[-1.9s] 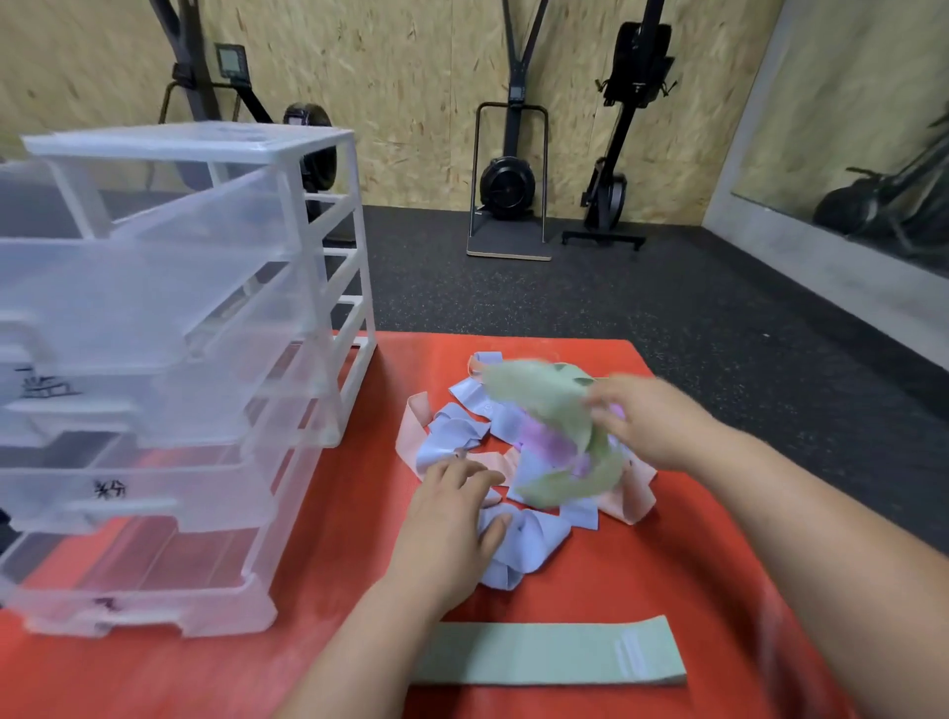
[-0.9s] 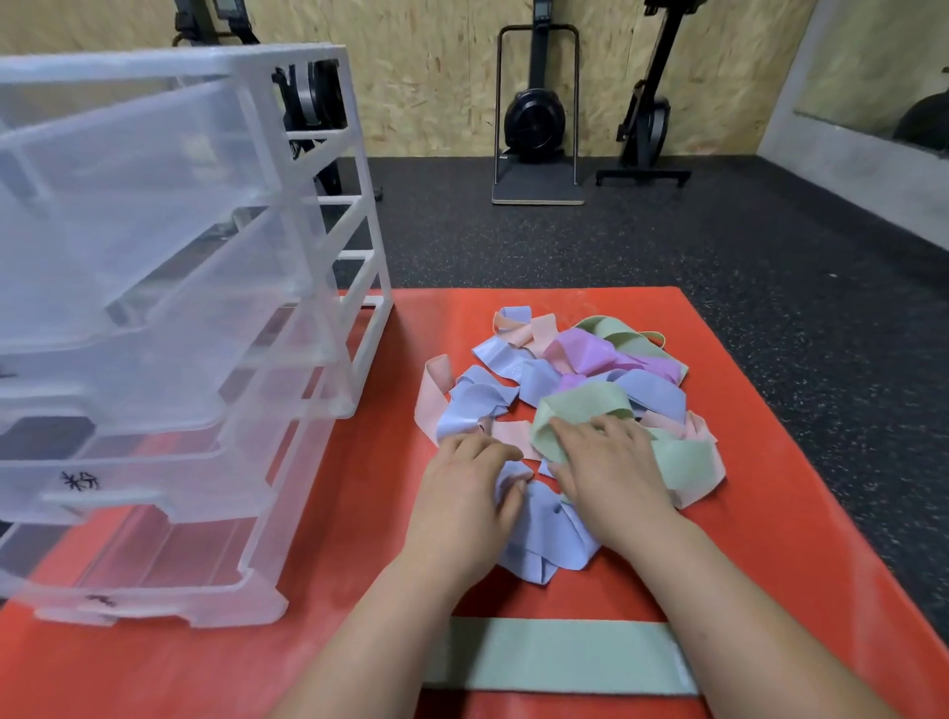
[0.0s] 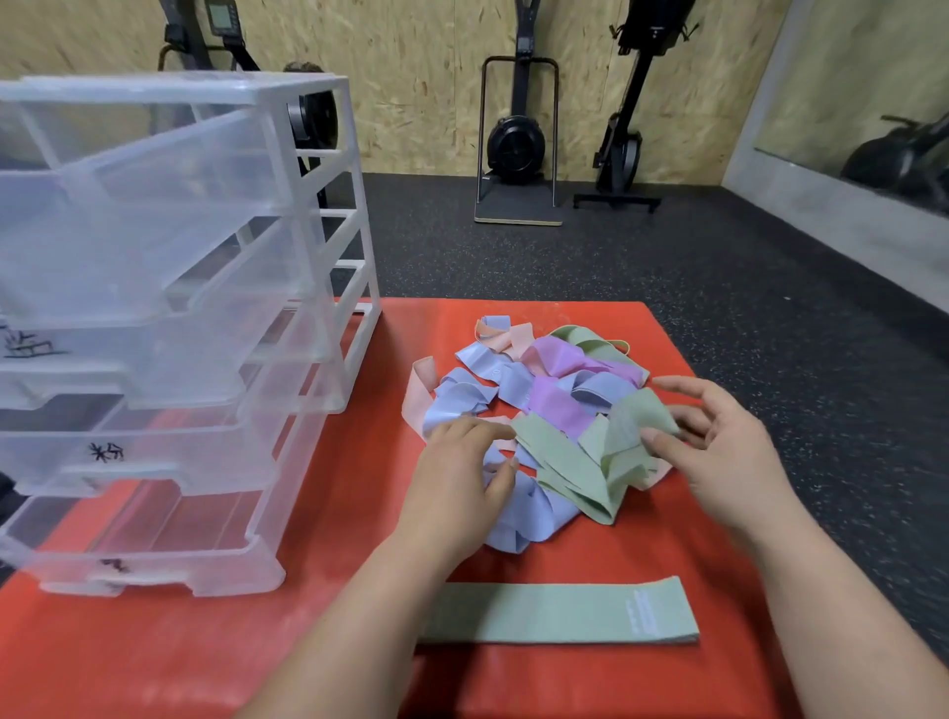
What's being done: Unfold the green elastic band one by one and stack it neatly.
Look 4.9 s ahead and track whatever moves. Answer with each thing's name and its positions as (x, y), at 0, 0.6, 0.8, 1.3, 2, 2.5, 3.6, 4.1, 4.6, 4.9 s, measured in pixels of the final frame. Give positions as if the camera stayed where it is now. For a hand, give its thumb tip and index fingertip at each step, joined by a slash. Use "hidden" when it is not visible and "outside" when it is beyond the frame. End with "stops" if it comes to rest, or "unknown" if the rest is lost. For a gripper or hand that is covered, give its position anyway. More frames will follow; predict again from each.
green elastic band: (630, 434) (640, 461) (635, 476) (673, 438) (632, 479) (556, 590) (546, 615) stops
green elastic band: (564, 467) (564, 467) (564, 467) (564, 467) (564, 467) (564, 467) (564, 467) (564, 467) (554, 485) (558, 477)
left hand: (508, 458)/(513, 434) (609, 470)/(602, 432) (609, 477)/(610, 476) (580, 470)/(577, 464) (475, 470)/(479, 452) (405, 559)/(417, 525) (429, 644)/(449, 548) (464, 617)/(460, 536) (474, 519)/(478, 485) (510, 496)/(502, 453)
right hand: (645, 440)/(651, 389) (664, 464)/(650, 429) (643, 487)/(637, 450) (759, 415)/(769, 404) (759, 469)/(759, 454) (687, 574)/(692, 550) (671, 659)/(640, 580) (639, 614)/(622, 545) (592, 514)/(591, 493) (591, 512)/(595, 495)

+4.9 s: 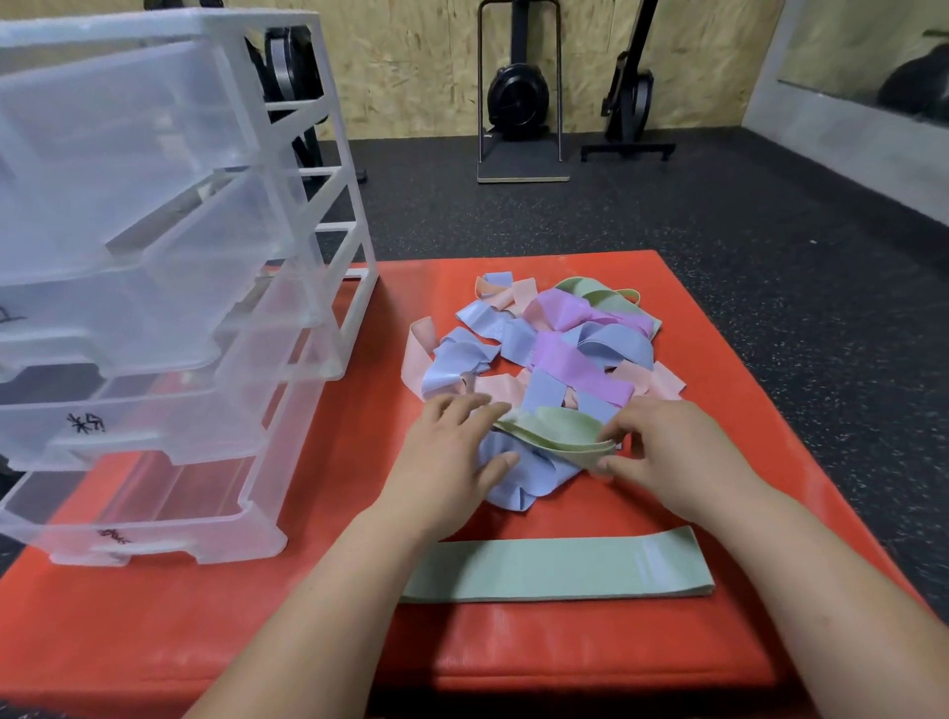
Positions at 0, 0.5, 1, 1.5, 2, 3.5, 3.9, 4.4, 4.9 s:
green elastic band: (564, 433) (589, 405) (564, 433) (543, 415) (562, 429) (554, 564) (556, 560) (566, 566) (566, 566)
left hand: (512, 453)/(504, 410) (535, 417)/(524, 386) (529, 410)/(535, 402) (470, 373)/(475, 381) (444, 396)/(443, 396) (441, 608)/(456, 522) (449, 610)/(461, 523) (496, 487)/(489, 436) (530, 425)/(522, 391)
right hand: (598, 466)/(603, 449) (629, 393)/(623, 379) (583, 433)/(596, 403) (607, 451)/(602, 443) (670, 446)/(648, 400) (668, 609)/(642, 536) (670, 607)/(635, 520) (613, 491)/(610, 441) (591, 318)/(596, 304)

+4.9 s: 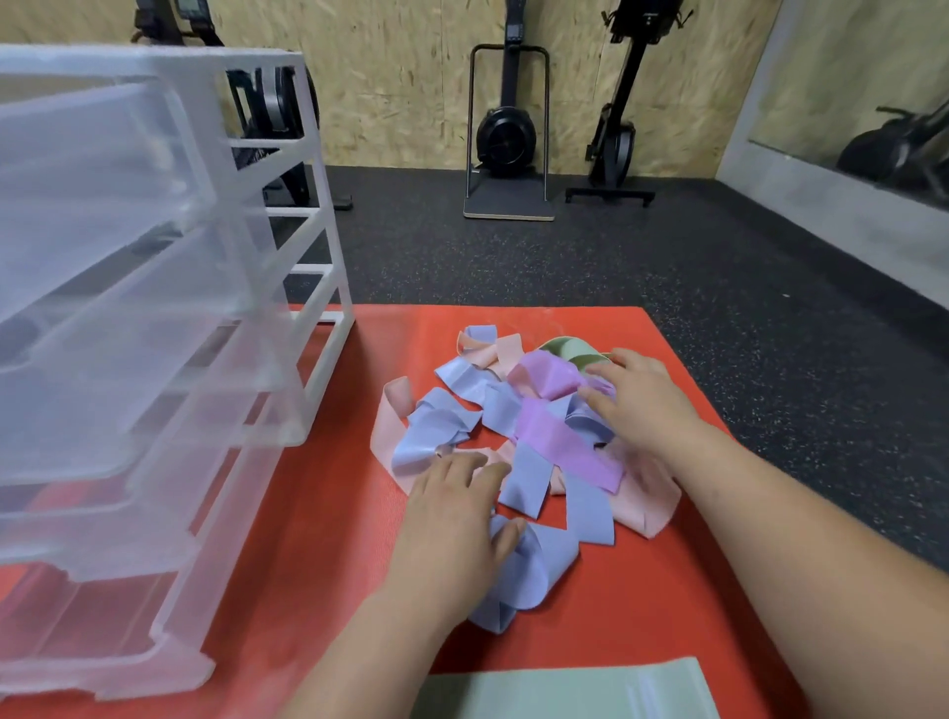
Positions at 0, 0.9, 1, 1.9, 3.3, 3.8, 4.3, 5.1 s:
green elastic band: (590, 360) (549, 226) (526, 322) (510, 449) (516, 480) (523, 468) (596, 354) (535, 561)
green elastic band: (564, 348) (487, 248) (455, 336) (534, 502) outside stops
left hand: (512, 520)/(505, 476) (515, 519)/(506, 473) (506, 521)/(496, 473) (474, 519)/(461, 481) (466, 527)/(454, 468) (489, 520)/(480, 459) (485, 503)/(479, 454) (557, 583)/(527, 483)
right hand: (581, 390)/(585, 372) (594, 241)/(567, 227) (589, 333)/(559, 325) (534, 461)/(543, 451) (579, 448)/(558, 437) (575, 472)/(567, 450) (637, 292)/(627, 294) (549, 528)/(548, 542)

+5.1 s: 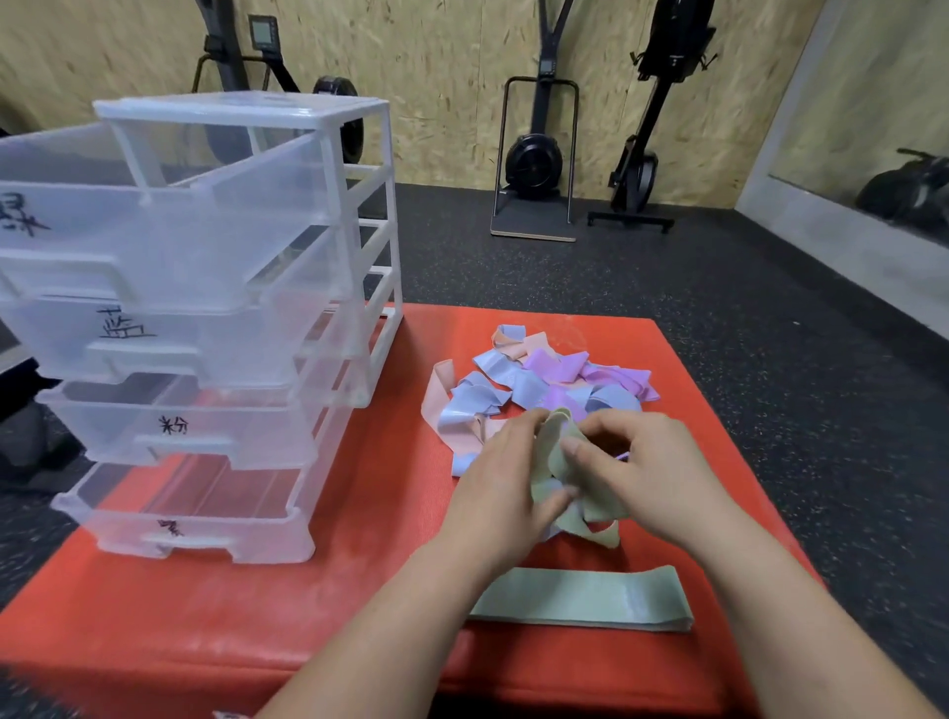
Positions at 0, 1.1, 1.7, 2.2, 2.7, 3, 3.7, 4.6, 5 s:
green elastic band: (560, 463) (557, 513) (562, 692) (575, 681) (558, 614) (557, 578) (548, 604) (555, 599) (553, 596)
left hand: (573, 490)/(555, 421) (448, 482)/(444, 469) (528, 617)/(520, 576) (561, 562)/(565, 549) (432, 498)/(443, 502) (402, 525)/(412, 527) (420, 577)/(412, 557) (454, 627)/(466, 543) (499, 520)/(492, 484)
right hand: (571, 446)/(570, 453) (683, 533)/(668, 480) (628, 586)/(626, 518) (583, 670)/(574, 583) (629, 665)/(598, 617) (666, 592)/(651, 567) (638, 581)/(645, 573) (651, 646)/(622, 554) (596, 531)/(589, 491)

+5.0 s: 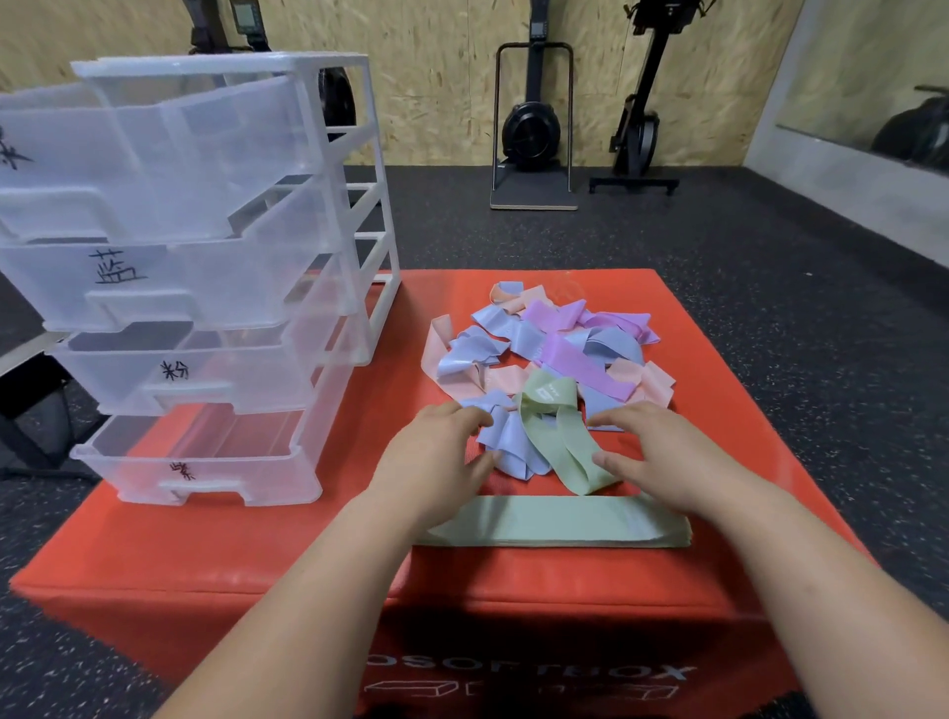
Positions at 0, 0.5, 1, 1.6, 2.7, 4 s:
green elastic band: (564, 431) (563, 434) (554, 423) (527, 420) (554, 378) (538, 362)
left hand: (496, 449)/(489, 418) (525, 415)/(532, 391) (518, 382)/(522, 386) (476, 388)/(482, 367) (469, 367)/(457, 358) (522, 336)/(520, 334)
right hand: (594, 457)/(586, 422) (570, 425)/(562, 408) (555, 392)/(571, 384) (535, 425)/(542, 410) (630, 348)/(640, 343) (537, 404)/(537, 377)

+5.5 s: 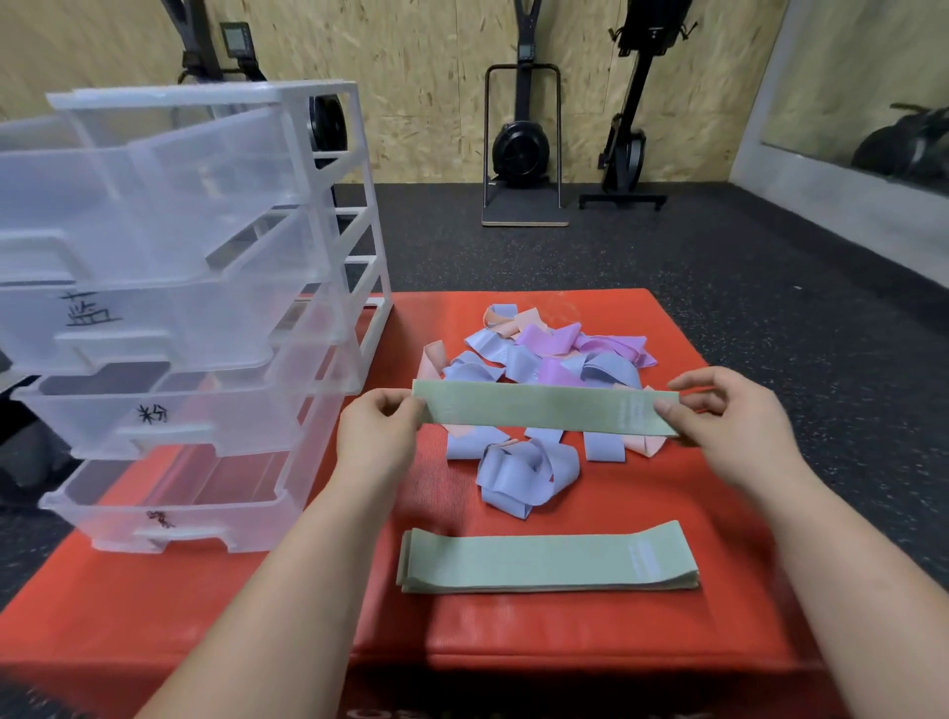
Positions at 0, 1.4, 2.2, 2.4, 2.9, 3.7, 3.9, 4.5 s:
green elastic band: (544, 406) (551, 557) stops
pile of blue, pink and purple bands: (537, 378) (537, 378) (537, 378) (537, 378) (531, 367) (563, 366) (577, 299) (576, 353)
left hand: (417, 407)/(427, 405) (456, 596)/(466, 509) (486, 510)/(470, 454) (468, 450)/(452, 414) (465, 415)/(455, 392) (504, 421)/(498, 394) (507, 421)/(500, 396) (515, 471)/(504, 429)
right hand: (657, 407)/(670, 392) (642, 608)/(613, 525) (572, 509)/(561, 452) (522, 493)/(487, 424) (510, 411)/(501, 405) (592, 376)/(577, 357) (616, 272)/(598, 242) (608, 456)/(595, 369)

